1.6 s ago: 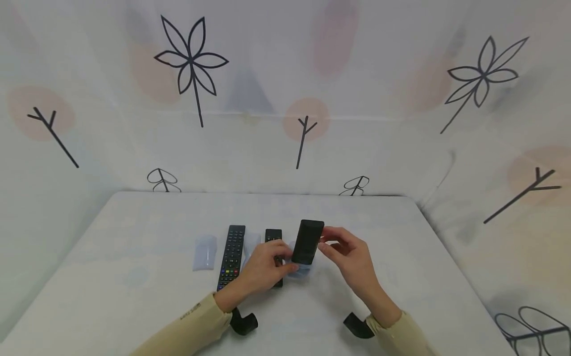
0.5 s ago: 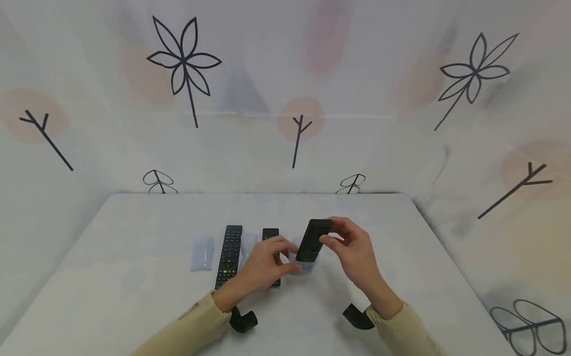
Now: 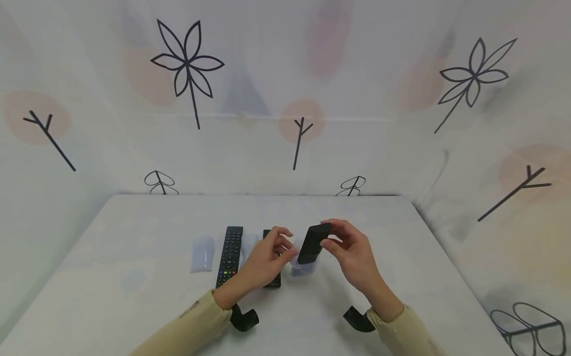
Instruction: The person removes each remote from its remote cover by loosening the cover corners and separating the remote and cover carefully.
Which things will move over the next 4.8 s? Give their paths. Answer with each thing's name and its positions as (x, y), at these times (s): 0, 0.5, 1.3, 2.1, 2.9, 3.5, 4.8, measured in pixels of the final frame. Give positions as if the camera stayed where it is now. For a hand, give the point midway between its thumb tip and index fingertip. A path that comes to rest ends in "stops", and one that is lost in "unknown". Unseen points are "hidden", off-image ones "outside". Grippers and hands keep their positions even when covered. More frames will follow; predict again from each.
translucent pale blue remote cover: (302, 265) (295, 256) (291, 246) (286, 236) stops
left hand: (304, 246) (299, 247) (294, 243) (295, 241) (300, 247) (304, 248) (286, 237)
right hand: (329, 235) (330, 236) (341, 231) (340, 244) (336, 253) (327, 252) (345, 253)

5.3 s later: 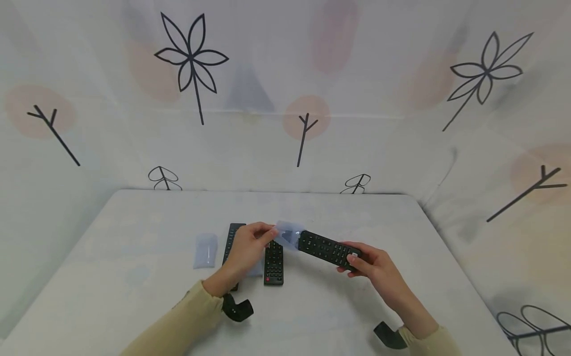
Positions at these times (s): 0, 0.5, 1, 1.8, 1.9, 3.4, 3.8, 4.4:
translucent pale blue remote cover: (288, 234) (290, 235) (291, 237) (288, 236) (287, 236) (277, 232) stops
left hand: (285, 232) (284, 232) (283, 234) (281, 234) (282, 234) (270, 228) stops
right hand: (351, 251) (358, 248) (363, 250) (361, 249) (361, 248) (355, 253) stops

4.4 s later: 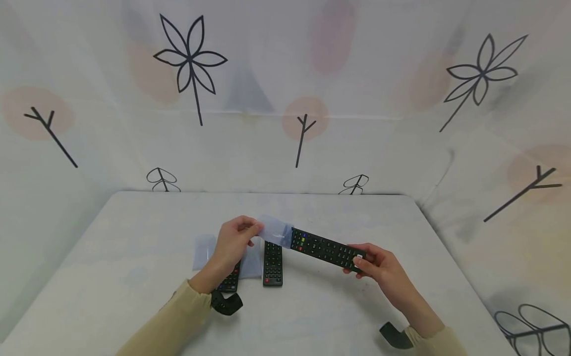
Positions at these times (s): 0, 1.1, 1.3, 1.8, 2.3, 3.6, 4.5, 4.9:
long black remote with white sticker: (325, 249) (331, 248) (334, 248) (340, 249) (340, 248) (328, 256) (322, 255) (319, 257)
translucent pale blue remote cover: (276, 231) (272, 232) (275, 232) (279, 237) (283, 242) (293, 260) stops
left hand: (269, 227) (264, 225) (269, 227) (273, 230) (279, 234) (298, 247) (302, 243) (302, 242)
right hand: (358, 254) (366, 252) (369, 251) (375, 246) (376, 245) (359, 267) (348, 274) (342, 277)

